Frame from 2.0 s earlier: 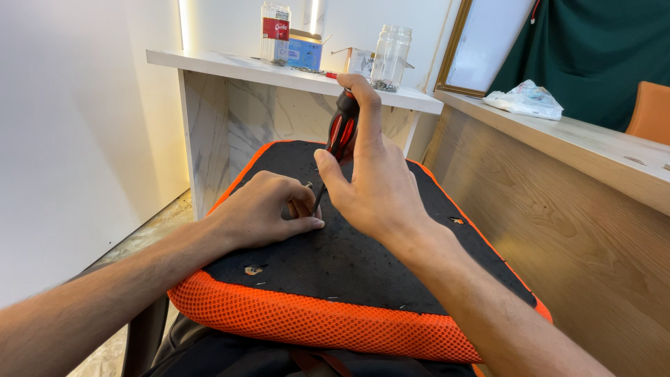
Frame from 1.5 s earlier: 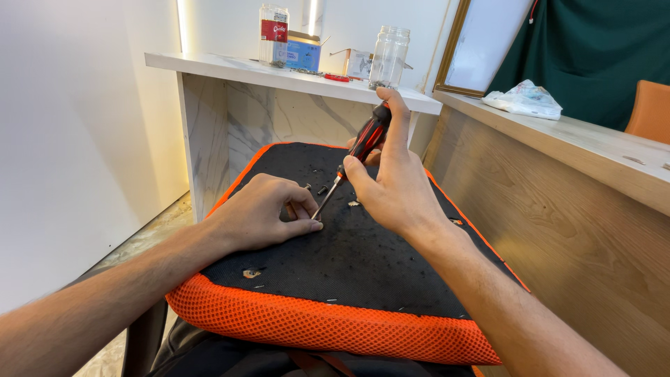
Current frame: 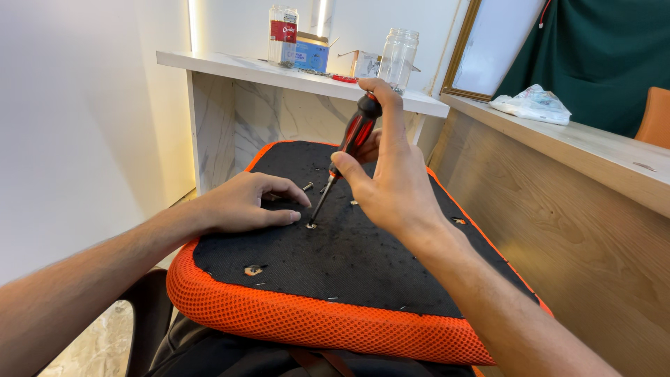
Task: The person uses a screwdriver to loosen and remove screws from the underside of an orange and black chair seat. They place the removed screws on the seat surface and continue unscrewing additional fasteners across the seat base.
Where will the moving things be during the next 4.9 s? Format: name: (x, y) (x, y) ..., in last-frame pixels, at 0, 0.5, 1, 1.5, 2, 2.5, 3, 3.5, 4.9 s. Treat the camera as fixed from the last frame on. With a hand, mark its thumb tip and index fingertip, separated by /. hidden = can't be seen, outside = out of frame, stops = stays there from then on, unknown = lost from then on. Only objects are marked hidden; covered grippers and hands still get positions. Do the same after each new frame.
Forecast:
right hand: (334, 155)/(364, 79) (317, 156)/(351, 86) (331, 151)/(365, 80) (339, 153)/(372, 82) (340, 145)/(372, 82) (318, 154)/(348, 90) (333, 150)/(370, 86) (345, 150)/(371, 89) (333, 159)/(370, 88)

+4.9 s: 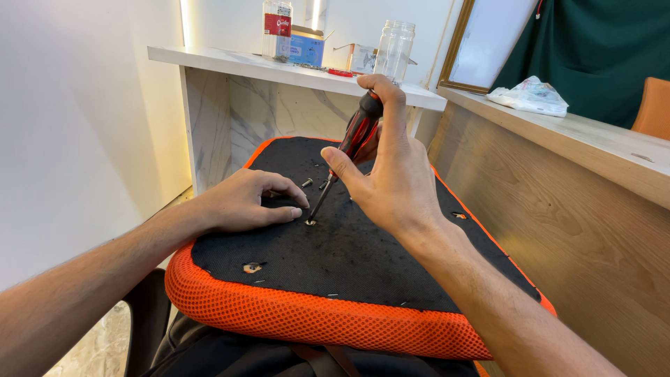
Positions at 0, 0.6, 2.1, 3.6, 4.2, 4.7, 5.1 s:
right hand: (331, 154)/(368, 82) (335, 151)/(370, 78) (340, 139)/(374, 77) (345, 140)/(384, 82) (349, 143)/(382, 83) (334, 145)/(363, 77) (341, 147)/(368, 75)

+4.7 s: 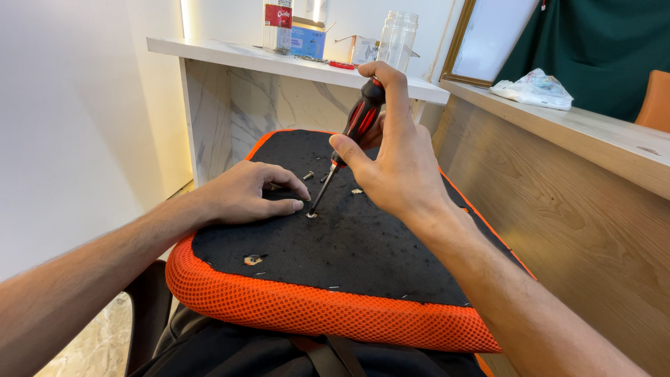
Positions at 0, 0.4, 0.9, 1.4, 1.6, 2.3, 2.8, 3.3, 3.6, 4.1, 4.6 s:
right hand: (335, 138)/(366, 68) (342, 140)/(371, 66) (339, 132)/(371, 66) (353, 130)/(376, 67) (341, 133)/(374, 72) (346, 140)/(373, 70) (334, 134)/(364, 62) (326, 134)/(360, 62) (324, 137)/(352, 62) stops

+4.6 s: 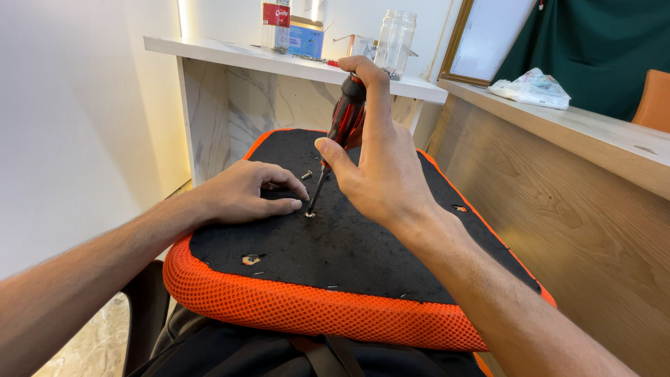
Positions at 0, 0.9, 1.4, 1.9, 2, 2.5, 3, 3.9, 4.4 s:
red and black screwdriver: (339, 130) (338, 131) (335, 128) (347, 132) (345, 131) (348, 134) (353, 133) (341, 129) (338, 128)
left hand: (294, 208)/(303, 198) (292, 208)/(302, 198) (293, 208)/(302, 197) (293, 209)/(301, 199) (293, 209)/(302, 198) (294, 210)/(302, 200) (285, 208)/(306, 207) (276, 208)/(299, 209) (291, 215)/(303, 207)
right hand: (320, 141)/(348, 63) (319, 142)/(353, 64) (317, 132)/(352, 58) (338, 141)/(366, 61) (330, 144)/(362, 63) (331, 146)/(369, 73) (343, 138)/(382, 66) (327, 140)/(355, 59) (314, 140)/(351, 67)

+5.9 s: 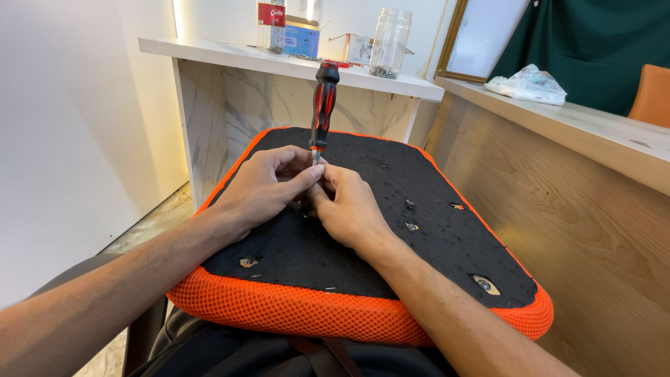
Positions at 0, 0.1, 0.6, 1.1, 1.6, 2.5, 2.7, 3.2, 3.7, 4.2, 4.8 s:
right hand: (307, 181)/(301, 183) (309, 183)/(303, 186) (307, 187)/(300, 190) (307, 187)/(299, 192) (306, 185)/(301, 190) (304, 196)/(305, 193) (304, 199)/(310, 202) (308, 195)/(309, 197) (311, 188)/(306, 196) (304, 197)/(307, 195) (307, 193)/(301, 200)

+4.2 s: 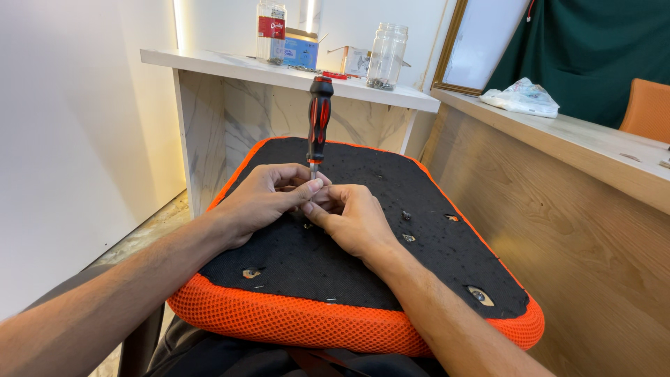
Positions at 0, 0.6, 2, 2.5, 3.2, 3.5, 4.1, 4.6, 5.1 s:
red and black screwdriver: (316, 141) (329, 143) (312, 139) (309, 140) (319, 141) (321, 140) (356, 154) (323, 142) (322, 141)

